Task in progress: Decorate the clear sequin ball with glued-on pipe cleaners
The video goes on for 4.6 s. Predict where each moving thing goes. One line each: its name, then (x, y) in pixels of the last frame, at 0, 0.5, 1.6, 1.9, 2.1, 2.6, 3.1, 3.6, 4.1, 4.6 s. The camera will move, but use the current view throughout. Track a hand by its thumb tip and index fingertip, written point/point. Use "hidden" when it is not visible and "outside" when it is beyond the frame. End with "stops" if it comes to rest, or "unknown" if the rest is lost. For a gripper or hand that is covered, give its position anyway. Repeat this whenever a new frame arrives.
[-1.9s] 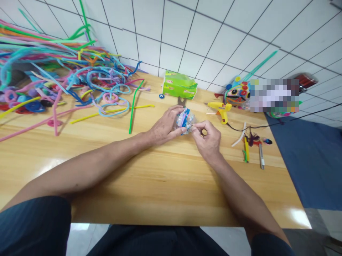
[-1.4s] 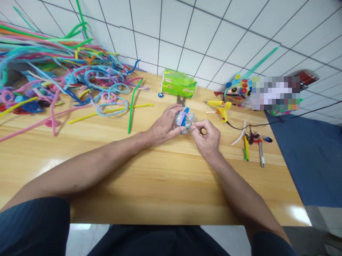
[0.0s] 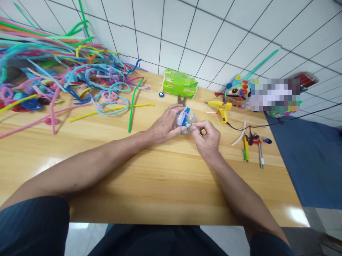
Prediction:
small metal scissors: (201, 131) (202, 131) (203, 131) (203, 131) (203, 131) (203, 130) (203, 131) (207, 119) hidden hidden
right hand: (194, 127)/(192, 129) (194, 127)/(192, 129) (195, 127)/(192, 129) (194, 127)/(192, 129) (195, 127)/(193, 129) (195, 127)/(193, 129) (195, 127)/(193, 129) (205, 118)/(204, 118) (188, 129)/(190, 116) (187, 130)/(186, 117)

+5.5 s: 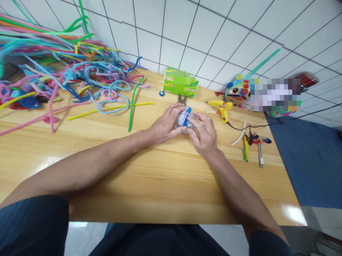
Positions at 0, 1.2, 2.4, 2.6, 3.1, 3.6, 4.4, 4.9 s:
right hand: (188, 129)/(185, 117) (186, 129)/(185, 118) (186, 133)/(185, 121) (187, 133)/(185, 121) (199, 128)/(189, 119) (188, 133)/(185, 121) (189, 133)/(196, 114) (173, 138)/(200, 109)

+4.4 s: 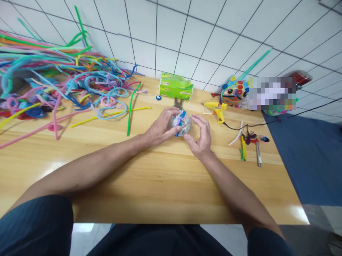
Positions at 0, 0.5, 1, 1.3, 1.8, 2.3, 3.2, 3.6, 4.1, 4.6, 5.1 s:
clear sequin ball with pipe cleaner bands: (181, 123) (181, 122) (183, 126) (181, 123) (177, 122) (175, 118) (179, 116) (179, 117) (181, 116) (181, 115) (178, 114)
left hand: (180, 128)/(181, 113) (176, 109)/(177, 110) unknown
right hand: (184, 134)/(190, 116) (170, 140)/(193, 111) (173, 138)/(193, 114) (172, 137)/(194, 113) (184, 130)/(188, 114) (185, 127)/(190, 115) (183, 129)/(188, 115) stops

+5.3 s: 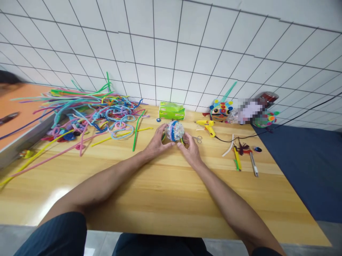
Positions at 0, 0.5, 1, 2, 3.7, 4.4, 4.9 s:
dark blue pipe cleaner: (139, 104) (139, 104) (139, 104) (139, 104) (139, 104) (132, 106) (139, 108)
left hand: (173, 143)/(167, 123) (169, 133)/(162, 117) (140, 105)/(139, 103) (118, 81)/(123, 83) unknown
right hand: (177, 142)/(182, 132) (181, 139)/(185, 132) (185, 138)/(186, 132) (182, 139)/(183, 133) (133, 107)/(140, 103) (127, 109)/(127, 106) (137, 90)/(146, 96)

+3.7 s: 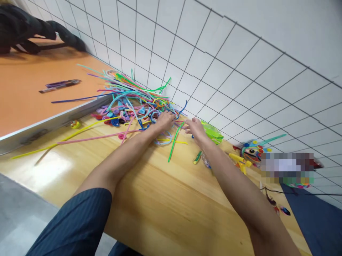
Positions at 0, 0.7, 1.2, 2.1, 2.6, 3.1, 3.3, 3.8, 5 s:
dark blue pipe cleaner: (183, 109) (180, 116) (197, 127) (231, 201) (219, 196) (209, 191) (204, 196) stops
right hand: (183, 119)/(188, 117) (175, 118)/(176, 115) (211, 114)/(207, 119) (242, 199)/(230, 194) (235, 193)/(225, 190) (231, 185)/(237, 177) (235, 188)/(245, 178) (199, 178)/(195, 173) (176, 119)/(173, 115)

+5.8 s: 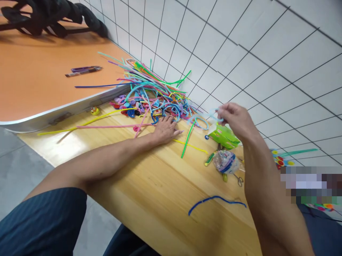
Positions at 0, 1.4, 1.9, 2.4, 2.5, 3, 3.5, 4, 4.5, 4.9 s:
light blue looped pipe cleaner: (207, 119) (200, 176) stops
blue ring-shaped pipe cleaner: hidden (206, 110) (233, 120) (243, 148) (240, 154) stops
long light blue curved pipe cleaner: hidden hidden hidden hidden hidden (182, 106) (188, 94) (190, 96) (173, 115) (172, 113)
left hand: (181, 131)/(176, 125) (176, 129)/(177, 126) (176, 128)/(174, 125) (176, 128)/(175, 124) (177, 127)/(176, 123) (177, 127)/(177, 116) (176, 127)/(176, 117) (180, 129)/(180, 123) (177, 116)/(178, 120) (175, 113)/(174, 118)
right hand: (216, 113)/(217, 115) (213, 108)/(211, 110) (243, 119)/(240, 119) (251, 136)/(249, 139) (238, 127)/(235, 129) (183, 114)/(180, 112) (200, 98)/(199, 102) (201, 99)/(201, 103) (181, 121)/(188, 125) (182, 119)/(186, 126)

